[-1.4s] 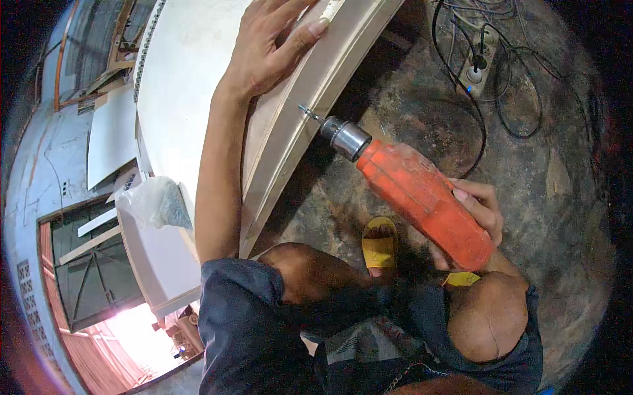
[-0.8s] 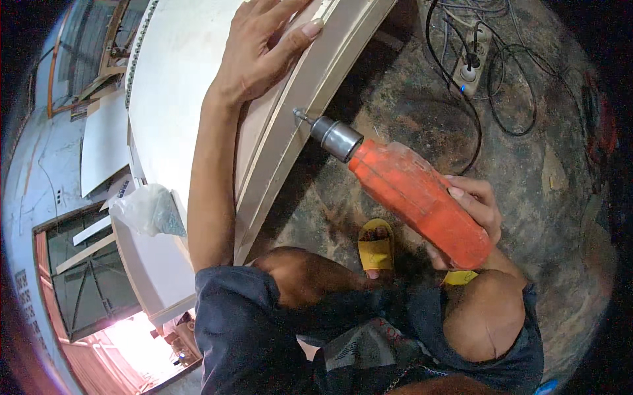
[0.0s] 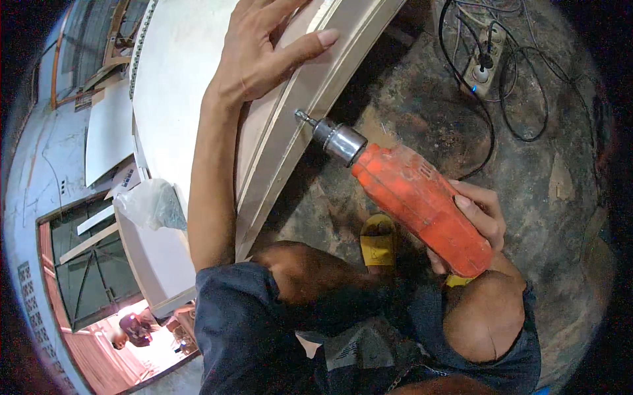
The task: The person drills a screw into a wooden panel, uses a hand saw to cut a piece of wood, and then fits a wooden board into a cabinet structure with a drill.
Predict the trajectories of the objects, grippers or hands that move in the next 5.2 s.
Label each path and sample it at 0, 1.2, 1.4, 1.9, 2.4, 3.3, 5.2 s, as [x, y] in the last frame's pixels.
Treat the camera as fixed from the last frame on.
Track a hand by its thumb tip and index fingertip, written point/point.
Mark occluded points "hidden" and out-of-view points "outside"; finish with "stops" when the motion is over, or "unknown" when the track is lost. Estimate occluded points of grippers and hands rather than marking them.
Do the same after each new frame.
orange corded electric drill: [410, 196] [405, 196] [408, 196] [406, 195] [409, 196] [405, 192] [561, 181]
left hand: [357, 50]/outside [362, 49]/outside [366, 50]/outside [362, 50]/outside [361, 47]/outside [364, 42]/outside [333, 28]/outside
right hand: [427, 260]/[459, 196] [425, 250]/[454, 204] [424, 246]/[457, 201] [420, 249]/[458, 199] [435, 221]/[452, 199] [442, 212]/[452, 194] [575, 202]/[568, 185]

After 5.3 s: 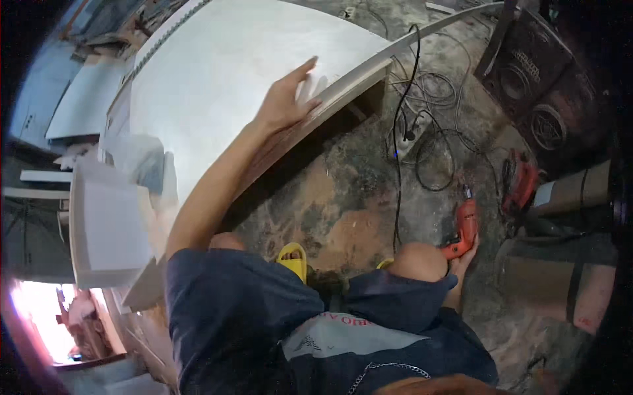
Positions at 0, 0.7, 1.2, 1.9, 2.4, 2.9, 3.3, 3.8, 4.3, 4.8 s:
orange corded electric drill: [466, 225] [475, 226] [450, 218] [450, 218] [450, 218] [450, 218] [450, 218] [450, 218] [499, 238] [467, 219]
left hand: [318, 101]/[307, 62] [206, 190]/[181, 161] [235, 109]/[232, 86] [208, 213]/[197, 181] [206, 220]/[199, 194] [170, 206]/[157, 189] [140, 158]/[139, 153] [145, 157]/[145, 152] [147, 154]/[150, 148] [139, 154]/[144, 148]
right hand: [480, 235]/[473, 228] [474, 257]/[470, 259] [468, 112]/[478, 100] [271, 161]/[249, 133] [245, 176]/[234, 163] [250, 179]/[241, 175] [244, 178]/[239, 172] [471, 168]/[484, 178] [469, 229]/[475, 226] [471, 228]/[472, 223]

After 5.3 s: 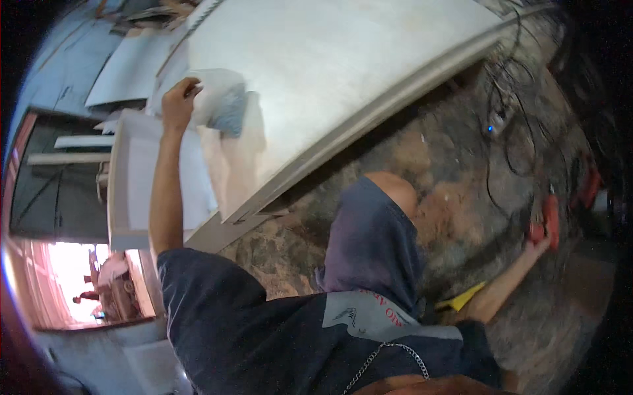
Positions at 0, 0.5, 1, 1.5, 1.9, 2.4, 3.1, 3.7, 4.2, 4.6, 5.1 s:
orange corded electric drill: [549, 217] [537, 180] [476, 194] [471, 194] [460, 195] [453, 196] [444, 198] [442, 207] [443, 211] [438, 215] [432, 208]
small metal screw: hidden [374, 91] [414, 103] [412, 103] [395, 112] [379, 109] [371, 117] [368, 119] [371, 122] [366, 123] [365, 128]
left hand: [197, 84]/[196, 78] [369, 91]/[346, 66] [408, 105]/[382, 79] [416, 104]/[387, 72] [398, 116]/[396, 94] [376, 114]/[379, 94] [368, 122]/[373, 109] [366, 124]/[375, 111] [369, 126]/[378, 113] [365, 127]/[376, 113] [322, 128]/[329, 108]
right hand: [546, 222]/[546, 213] [517, 229]/[518, 218] [483, 235]/[488, 216] [475, 237]/[482, 214] [462, 238]/[476, 207] unknown

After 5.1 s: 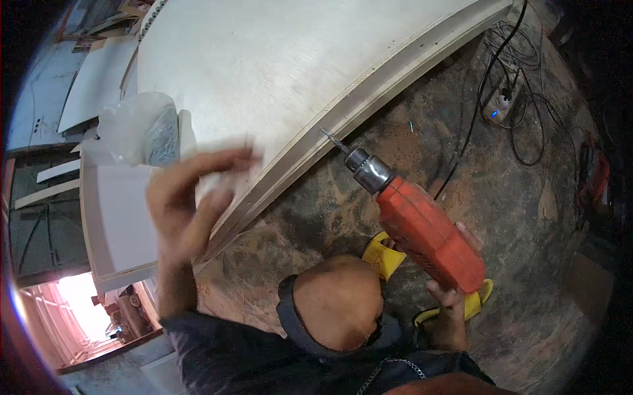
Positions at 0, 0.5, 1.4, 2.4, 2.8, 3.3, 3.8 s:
orange corded electric drill: [423, 227] [422, 250] [410, 274] [401, 266] [408, 239] [417, 230] [524, 215]
small metal screw: [326, 133] [329, 151] [322, 153] [318, 162] hidden hidden hidden
left hand: [242, 182]/[252, 139] [321, 112]/[341, 64] [326, 105]/[349, 63] [321, 108]/[341, 66] [314, 98]/[342, 63] [330, 131]/[341, 49] [332, 138]/[349, 64]
right hand: [422, 290]/[461, 229] [424, 287]/[459, 241] [442, 289]/[447, 276] [436, 281]/[458, 262] [422, 273]/[448, 234] [411, 279]/[450, 226] [520, 267]/[531, 235]

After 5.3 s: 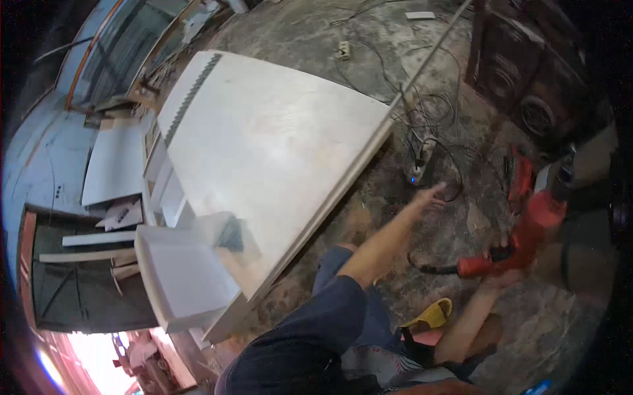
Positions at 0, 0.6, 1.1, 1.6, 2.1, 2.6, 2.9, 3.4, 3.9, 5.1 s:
orange corded electric drill: [529, 232] outside [231, 70] [272, 140] [281, 150] [283, 158] stops
left hand: [443, 181]/[438, 191] [371, 253]/[365, 214] [180, 146]/[169, 149] [214, 199]/[201, 194] [253, 192]/[241, 179] [309, 264]/[291, 245] [325, 281]/[309, 267] [373, 248]/[359, 252] [332, 237]/[326, 240] [338, 137]/[341, 155]
right hand: [535, 255]/[520, 228] [416, 38]/[323, 32] [301, 137]/[302, 145] [299, 173]/[303, 178] [312, 186]/[328, 190] [515, 309]/[513, 310] [496, 371]/[491, 371] [504, 371]/[501, 364] [547, 308]/[535, 307] [550, 97]/[547, 101]

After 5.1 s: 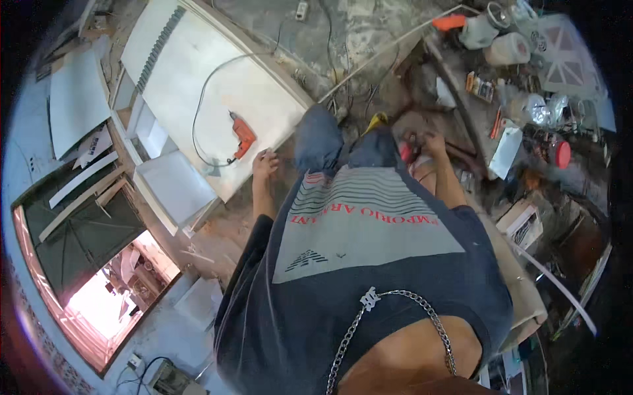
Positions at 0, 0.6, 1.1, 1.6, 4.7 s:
left hand: [268, 150]/[269, 151] [263, 142]/[266, 144] [284, 46]/[288, 51] [229, 6]/[232, 8] unknown
right hand: [421, 133]/[423, 131] [404, 127]/[404, 129] [415, 86]/[415, 90] outside unknown

